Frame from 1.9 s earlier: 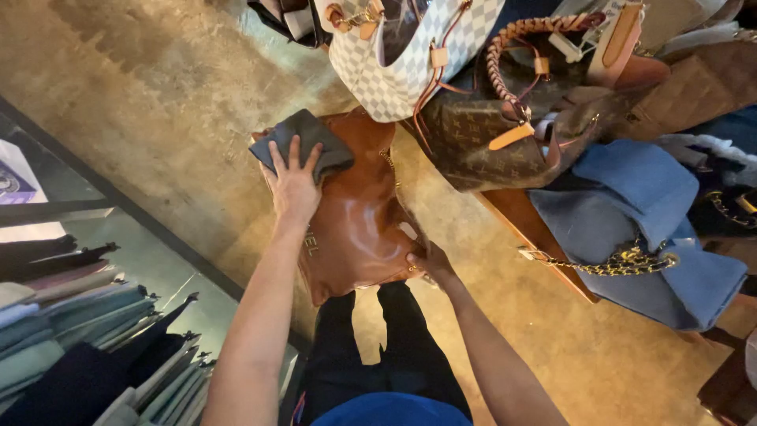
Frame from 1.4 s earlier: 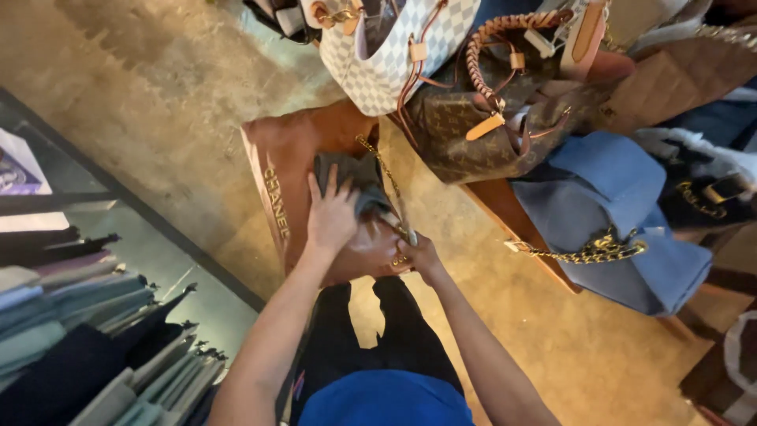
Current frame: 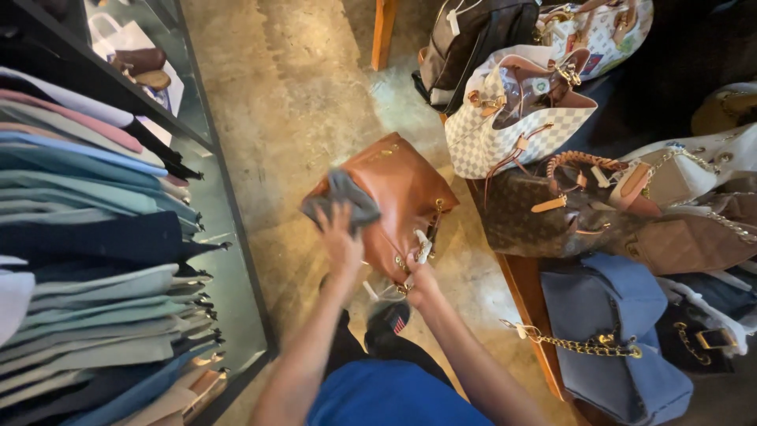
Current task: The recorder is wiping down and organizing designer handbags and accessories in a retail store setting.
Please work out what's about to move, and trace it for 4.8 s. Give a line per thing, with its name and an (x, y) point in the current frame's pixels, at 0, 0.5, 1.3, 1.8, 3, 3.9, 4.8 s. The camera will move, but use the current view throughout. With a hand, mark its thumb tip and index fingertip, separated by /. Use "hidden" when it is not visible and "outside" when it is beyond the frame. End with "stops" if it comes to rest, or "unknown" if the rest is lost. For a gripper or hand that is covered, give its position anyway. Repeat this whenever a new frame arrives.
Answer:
dark gray cleaning cloth: (342, 201) (367, 201) (425, 220) (397, 190) (356, 221) (326, 254) (598, 69)
brown leather bag with gold chain: (390, 204) (396, 206) (391, 216) (421, 191) (379, 212) (339, 238) (648, 181)
left hand: (362, 227)/(349, 202) (391, 228)/(380, 204) (413, 231)/(409, 227) (406, 204)/(398, 201) (364, 236)/(345, 230) (313, 284)/(312, 269) (516, 109)/(517, 87)
right hand: (408, 255)/(408, 252) (418, 261)/(418, 261) (397, 283)/(405, 278) (415, 273)/(415, 263) (398, 215)/(414, 193) (358, 222)/(350, 220) (684, 14)/(672, 7)

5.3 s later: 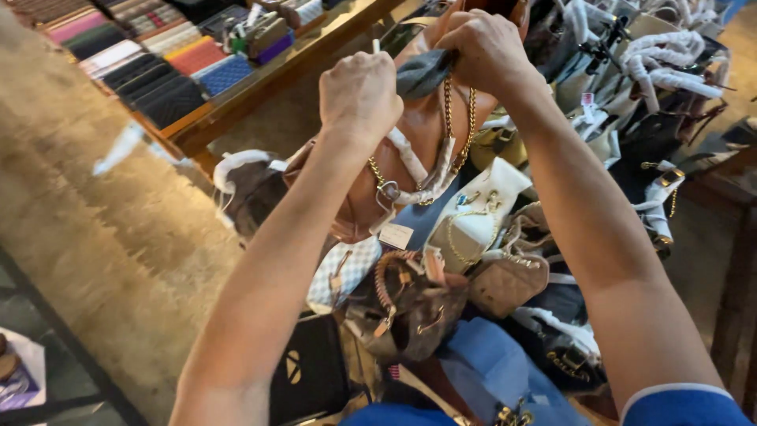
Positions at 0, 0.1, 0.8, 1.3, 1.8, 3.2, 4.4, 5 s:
dark gray cleaning cloth: (422, 72) (440, 73) (457, 74) (417, 162) (345, 147) (337, 90) (297, 376) (277, 365)
brown leather bag with gold chain: (408, 142) (424, 142) (435, 148) (422, 176) (439, 206) stops
white handbag with colorful patches: (326, 144) (326, 144) (326, 144) (326, 144) (358, 165) (356, 145) (253, 418) (276, 335)
left hand: (381, 86)/(380, 82) (398, 87)/(397, 84) (416, 88)/(415, 84) (393, 177)/(394, 173) (347, 158)/(330, 138) (341, 100)/(331, 65) (301, 386)/(282, 359) (289, 375)/(282, 365)
right hand: (456, 59)/(442, 55) (469, 60)/(453, 55) (479, 68)/(473, 63) (441, 143)/(434, 144) (389, 167)/(383, 157) (364, 70)/(340, 76) (304, 325)/(284, 340) (311, 344)/(309, 340)

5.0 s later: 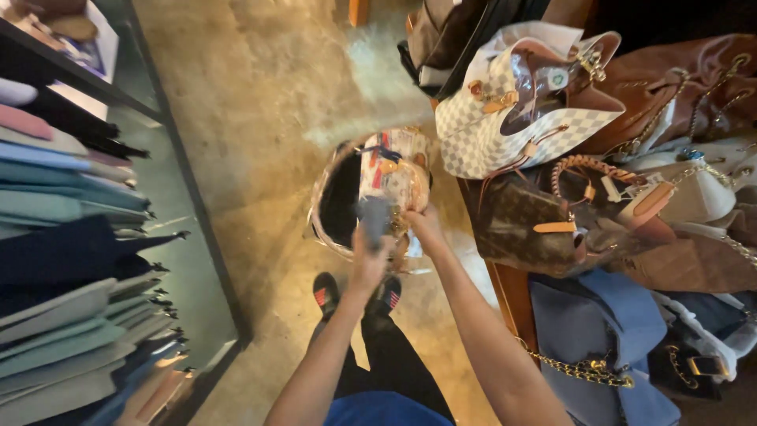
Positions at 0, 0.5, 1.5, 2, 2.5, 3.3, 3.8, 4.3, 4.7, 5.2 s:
dark gray cleaning cloth: (375, 220) (381, 183) (376, 207) (360, 199) (338, 198) (351, 221) (382, 251) (342, 202) (336, 184) (375, 245)
white handbag with colorful patches: (393, 189) (391, 196) (382, 219) (387, 219) (379, 225) (327, 230) (360, 225) (370, 226) stops
left hand: (386, 234)/(379, 223) (376, 190)/(375, 174) (371, 222)/(371, 205) (360, 202)/(365, 202) (354, 203)/(352, 203) (358, 245)/(346, 212) (378, 272)/(386, 255) (346, 214)/(336, 196) (348, 183)/(343, 174) (370, 249)/(373, 236)
right hand: (406, 213)/(404, 208) (402, 224)/(399, 220) (390, 254)/(388, 248) (394, 251)/(391, 245) (388, 258)/(389, 251) (369, 230)/(356, 222) (389, 229)/(386, 228) (387, 235)/(386, 231) (396, 245)/(393, 235) (400, 238)/(399, 228)

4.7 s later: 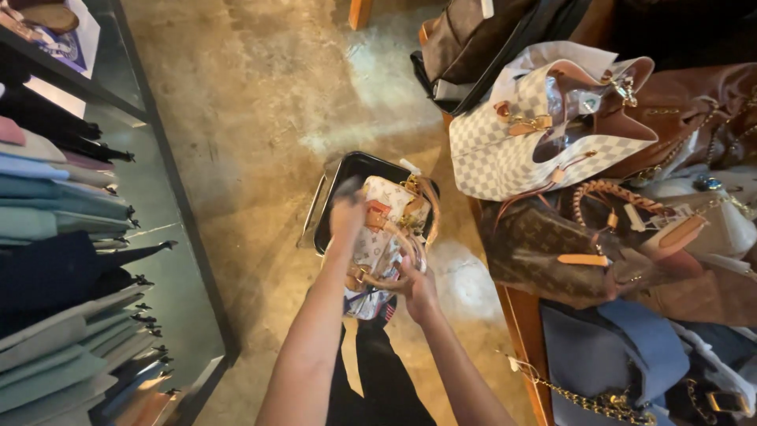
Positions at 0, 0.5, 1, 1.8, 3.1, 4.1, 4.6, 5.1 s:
dark gray cleaning cloth: (348, 192) (386, 258) (367, 236) hidden (244, 281) outside outside outside
white handbag with colorful patches: (384, 243) (384, 240) (384, 249) (362, 287) (291, 329) (217, 21) outside outside
left hand: (360, 191)/(355, 182) (381, 263)/(384, 248) (381, 250)/(370, 228) (303, 237)/(329, 235) (276, 304)/(255, 283) outside outside outside
right hand: (406, 259)/(403, 249) (411, 253)/(409, 242) (406, 273)/(401, 260) (488, 408)/(425, 305) (241, 278)/(241, 262) outside outside outside

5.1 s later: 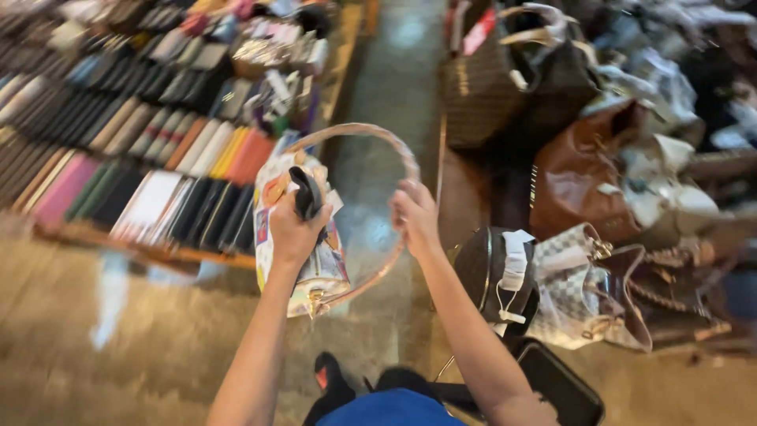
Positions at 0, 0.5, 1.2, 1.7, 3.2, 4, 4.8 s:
dark gray cleaning cloth: (305, 193) (401, 161) (495, 179) (510, 189) (512, 35) (505, 52) (474, 46)
white handbag with colorful patches: (298, 234) (393, 189) (466, 199) (485, 201) stops
large brown monogram tote: (515, 83) (515, 83) (515, 83) (515, 83) (501, 58) (495, 77) (478, 64)
left hand: (329, 208)/(314, 204) (417, 174)/(406, 161) (506, 192)/(503, 181) (524, 203)/(524, 191) (519, 41)/(502, 41) (498, 60)/(494, 63) (475, 51)/(473, 53)
right hand: (399, 195)/(401, 183) (428, 129)/(419, 133) (524, 164)/(517, 162) (555, 176)/(545, 173) (502, 108)/(519, 102) (509, 116)/(523, 112) (510, 113)/(524, 107)

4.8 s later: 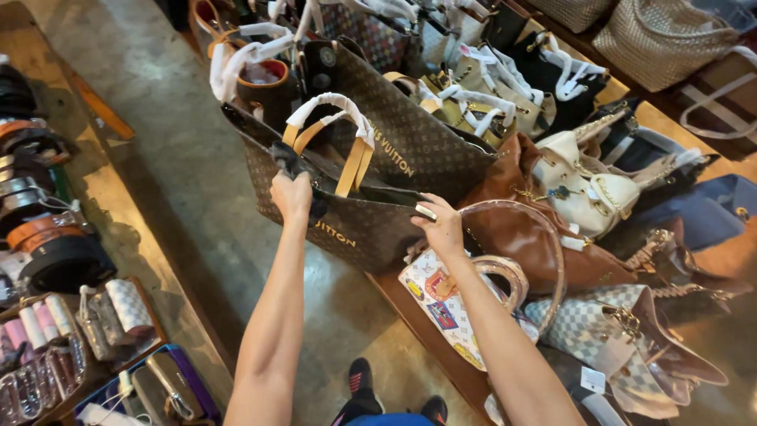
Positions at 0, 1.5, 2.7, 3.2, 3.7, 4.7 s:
dark gray cleaning cloth: (292, 166) (328, 146) (559, 231) outside outside outside
large brown monogram tote: (337, 207) (365, 195) (371, 209) stops
black square stool: (633, 422) (633, 422) (633, 422) (633, 422) outside outside
left hand: (302, 174)/(296, 171) (335, 151)/(330, 148) (549, 245)/(554, 218) outside outside outside
right hand: (414, 220)/(421, 202) (424, 217)/(433, 201) (557, 258)/(571, 235) outside outside outside

